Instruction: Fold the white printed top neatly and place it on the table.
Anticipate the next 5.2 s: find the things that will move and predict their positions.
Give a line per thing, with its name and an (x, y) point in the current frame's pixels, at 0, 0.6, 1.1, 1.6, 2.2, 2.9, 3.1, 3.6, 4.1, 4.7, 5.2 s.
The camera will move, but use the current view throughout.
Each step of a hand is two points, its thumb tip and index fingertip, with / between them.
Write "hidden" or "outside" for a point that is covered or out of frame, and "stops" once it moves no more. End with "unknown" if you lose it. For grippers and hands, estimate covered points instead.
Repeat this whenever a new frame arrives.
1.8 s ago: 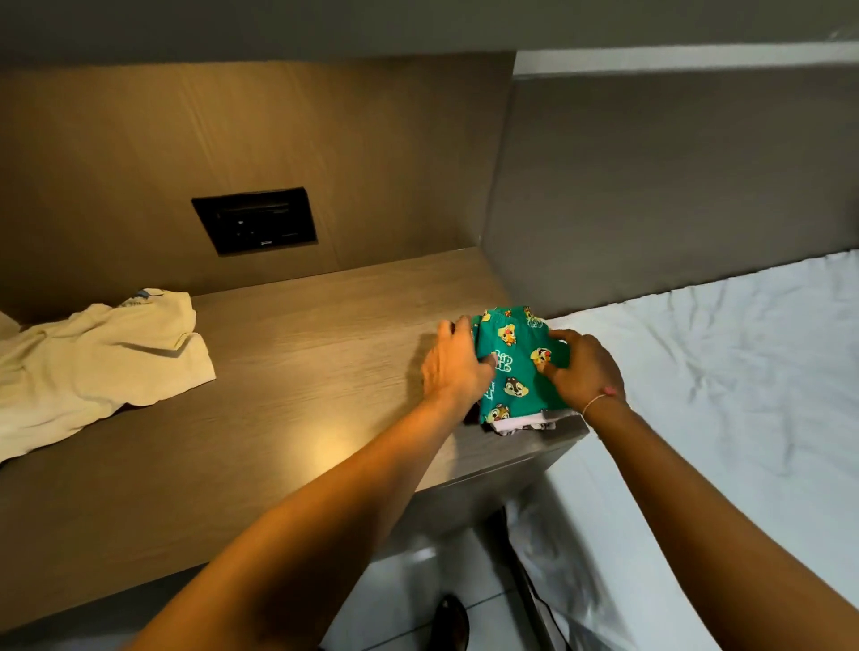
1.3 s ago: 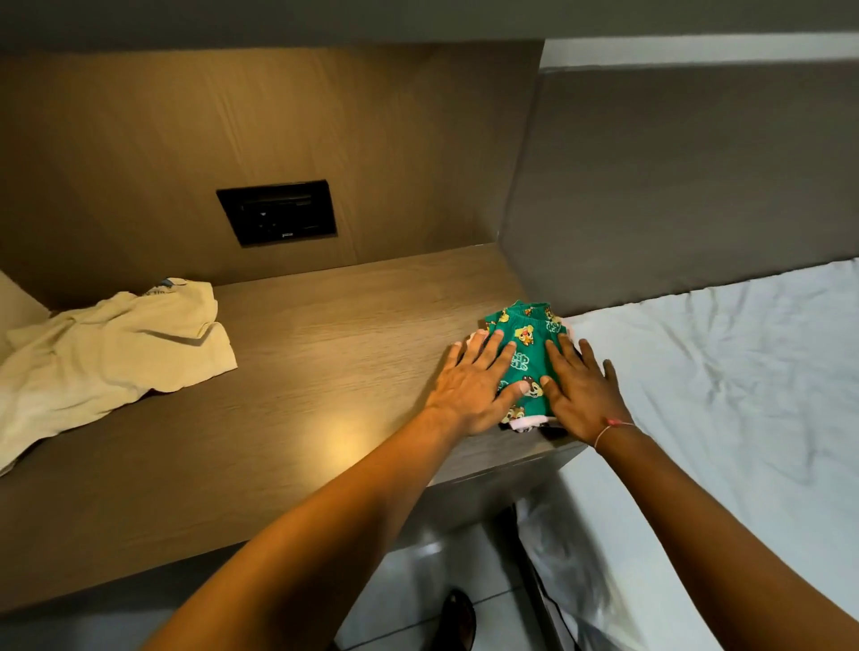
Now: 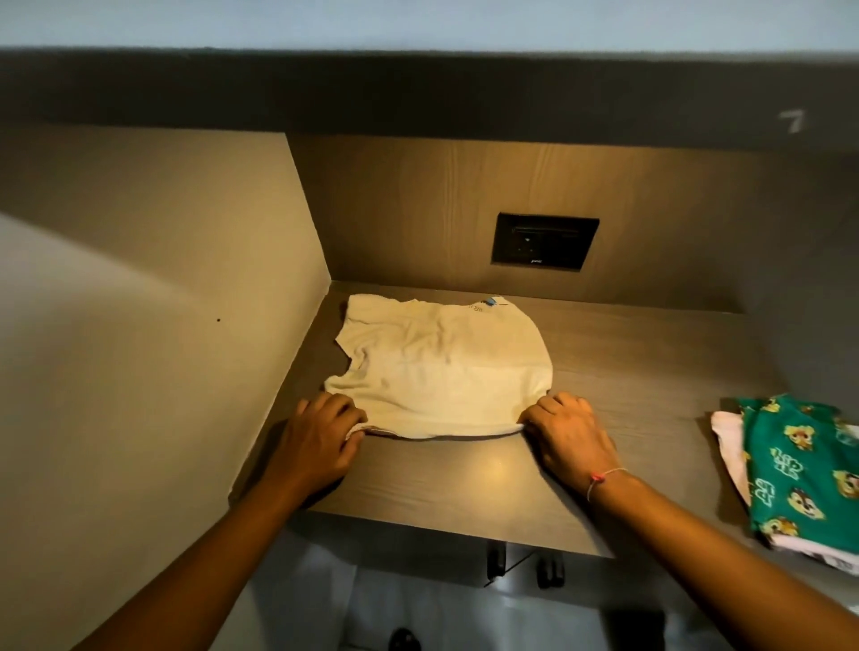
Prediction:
white printed top: (440, 368) (489, 419) (512, 440) (515, 441) (533, 447) (559, 480) (547, 456) (543, 444) (545, 441) (535, 434) (531, 433)
left hand: (360, 431)/(358, 423) (480, 394)/(472, 357) (459, 414)/(441, 369) (463, 368)/(446, 332) (406, 541)/(426, 511) (425, 440)/(429, 433) (446, 381)/(443, 384) (517, 433)/(505, 390) (475, 414)/(461, 372) (456, 388)/(460, 364) (455, 398)/(450, 382)
right hand: (533, 436)/(526, 428) (509, 402)/(517, 366) (563, 417)/(575, 373) (558, 375)/(569, 343) (629, 572)/(617, 517) (665, 478)/(657, 469) (633, 416)/(634, 418) (540, 447)/(543, 413) (591, 448)/(607, 403) (595, 438)/(598, 402) (597, 420)/(593, 409)

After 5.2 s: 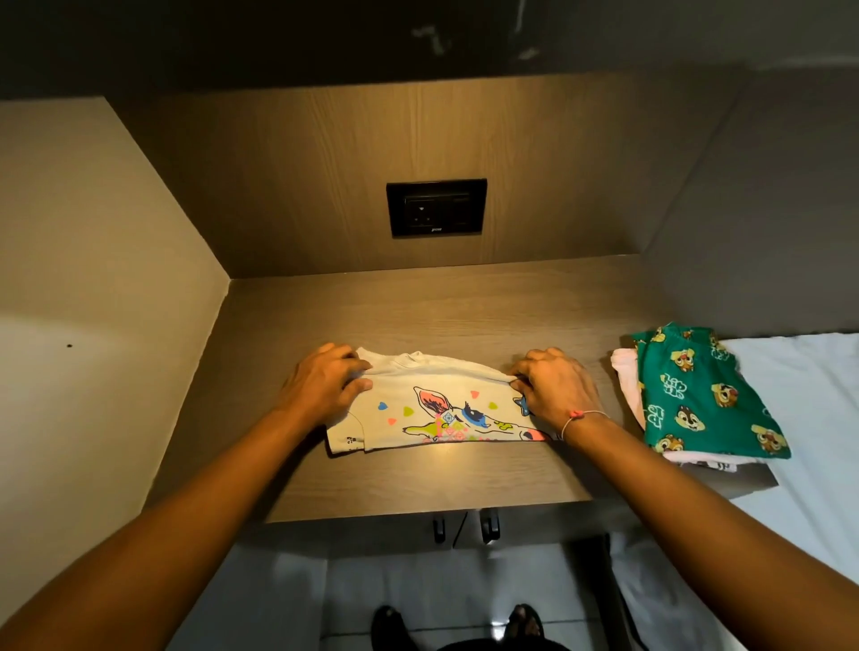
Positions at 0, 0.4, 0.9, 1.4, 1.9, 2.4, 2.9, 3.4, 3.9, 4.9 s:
white printed top: (443, 403) (428, 318) (448, 400) (442, 391) (448, 387) (447, 391) (434, 444) (446, 409) (440, 408) (445, 402)
left hand: (373, 381)/(367, 365) (334, 325)/(334, 310) (377, 443)/(373, 404) (377, 461)/(366, 416) (464, 480)/(452, 466) (399, 528)/(413, 464) (405, 519)/(409, 510) (414, 363)/(411, 372) (431, 398)/(417, 354) (422, 397)/(413, 404)
right hand: (510, 377)/(506, 367) (536, 327)/(528, 312) (501, 453)/(491, 417) (499, 418)/(498, 372) (486, 358)/(463, 317) (460, 535)/(453, 469) (487, 538)/(464, 517) (463, 356)/(468, 353) (455, 387)/(455, 353) (459, 409)/(470, 390)

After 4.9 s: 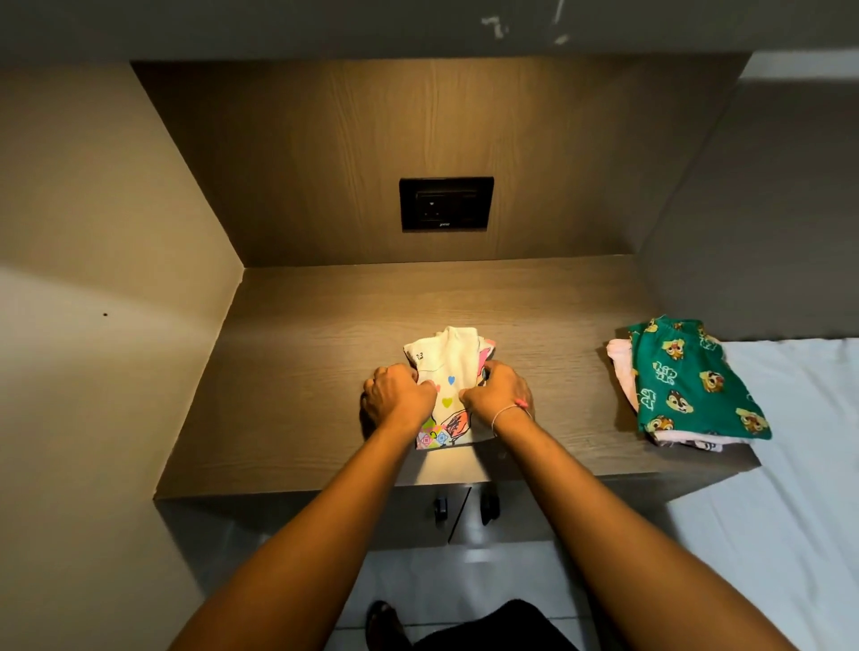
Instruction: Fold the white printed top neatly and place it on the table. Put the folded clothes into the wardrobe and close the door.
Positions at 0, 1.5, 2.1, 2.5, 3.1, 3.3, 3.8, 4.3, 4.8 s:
green printed top: (693, 380) (693, 380) (498, 436) (447, 446) (449, 441) (447, 442) (464, 480) (652, 614) hidden
white printed top: (450, 385) (672, 366) (492, 365) (446, 383) (447, 373) (449, 374) (461, 405) (627, 415) hidden
folded pink clothes: (623, 366) (623, 366) (493, 443) (447, 455) (450, 451) (447, 454) (461, 494) (642, 634) hidden
left hand: (428, 380)/(419, 387) (659, 366)/(608, 340) (475, 366)/(430, 325) (434, 394)/(415, 340) (433, 386)/(396, 353) (440, 387)/(400, 350) (446, 410)/(417, 371) (589, 401)/(535, 310) unknown
right hand: (463, 391)/(474, 375) (686, 373)/(704, 356) (509, 374)/(529, 336) (463, 384)/(475, 330) (456, 388)/(496, 344) (450, 396)/(493, 342) (472, 415)/(484, 377) (688, 438)/(695, 343) unknown

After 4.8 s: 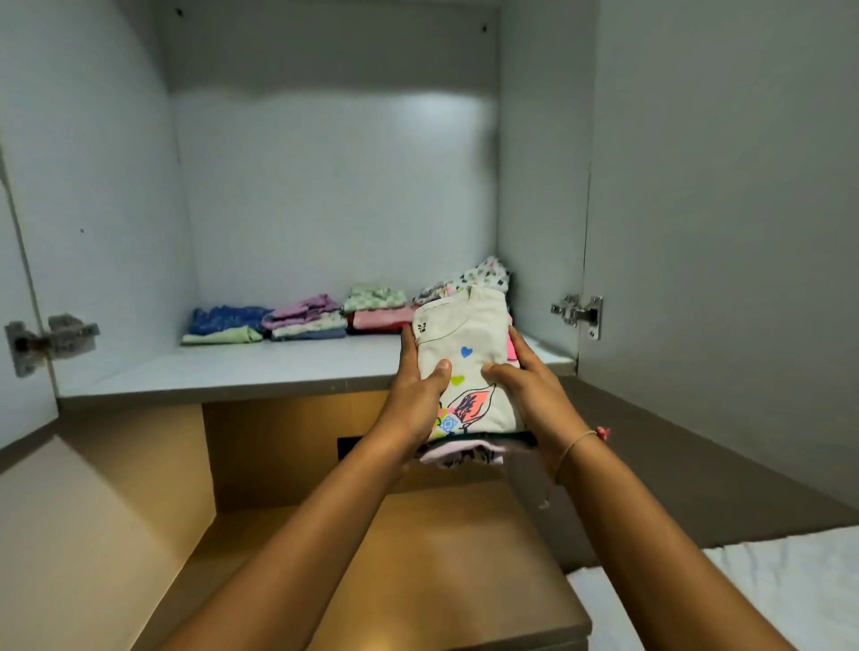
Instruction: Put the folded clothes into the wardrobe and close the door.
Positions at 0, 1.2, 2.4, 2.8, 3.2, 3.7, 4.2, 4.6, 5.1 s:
green printed top: (472, 438) (476, 334) (468, 334) (466, 333) hidden hidden hidden hidden (474, 325)
white printed top: (466, 362) (469, 311) (478, 308) (477, 306) hidden hidden hidden hidden (468, 309)
folded pink clothes: (464, 452) (488, 345) (478, 343) (477, 342) (487, 341) stops
brown wardrobe door: (19, 309) (19, 309) (19, 309) (19, 309) (19, 309) (19, 309) hidden outside (122, 101)
left hand: (446, 360)/(417, 319) (447, 326)/(440, 299) (437, 347)/(420, 338) (436, 343)/(421, 335) (313, 295)/(290, 267) unknown
right hand: (485, 374)/(494, 320) (487, 302)/(497, 288) (487, 322)/(486, 322) (486, 322)/(485, 322) (437, 260)/(440, 242) outside unknown

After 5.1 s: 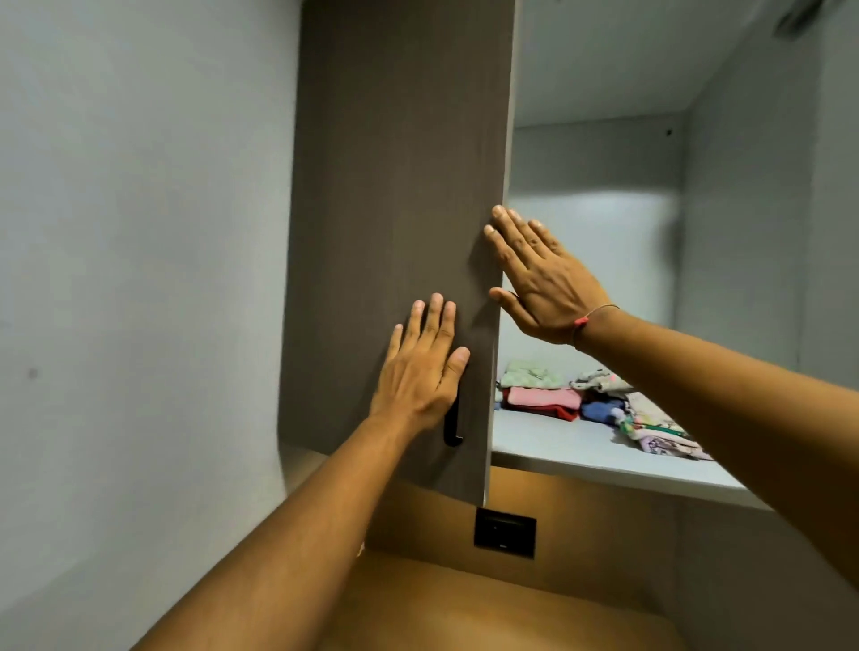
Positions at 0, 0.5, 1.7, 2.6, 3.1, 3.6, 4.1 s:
brown wardrobe door: (396, 242) (401, 263) (656, 27) stops
brown wardrobe door: (835, 215) (835, 215) (835, 215) (815, 217) (667, 237) (660, 267) (662, 275)
left hand: (460, 347)/(447, 301) (479, 346)/(461, 307) unknown
right hand: (491, 285)/(494, 226) (504, 293)/(508, 246) unknown

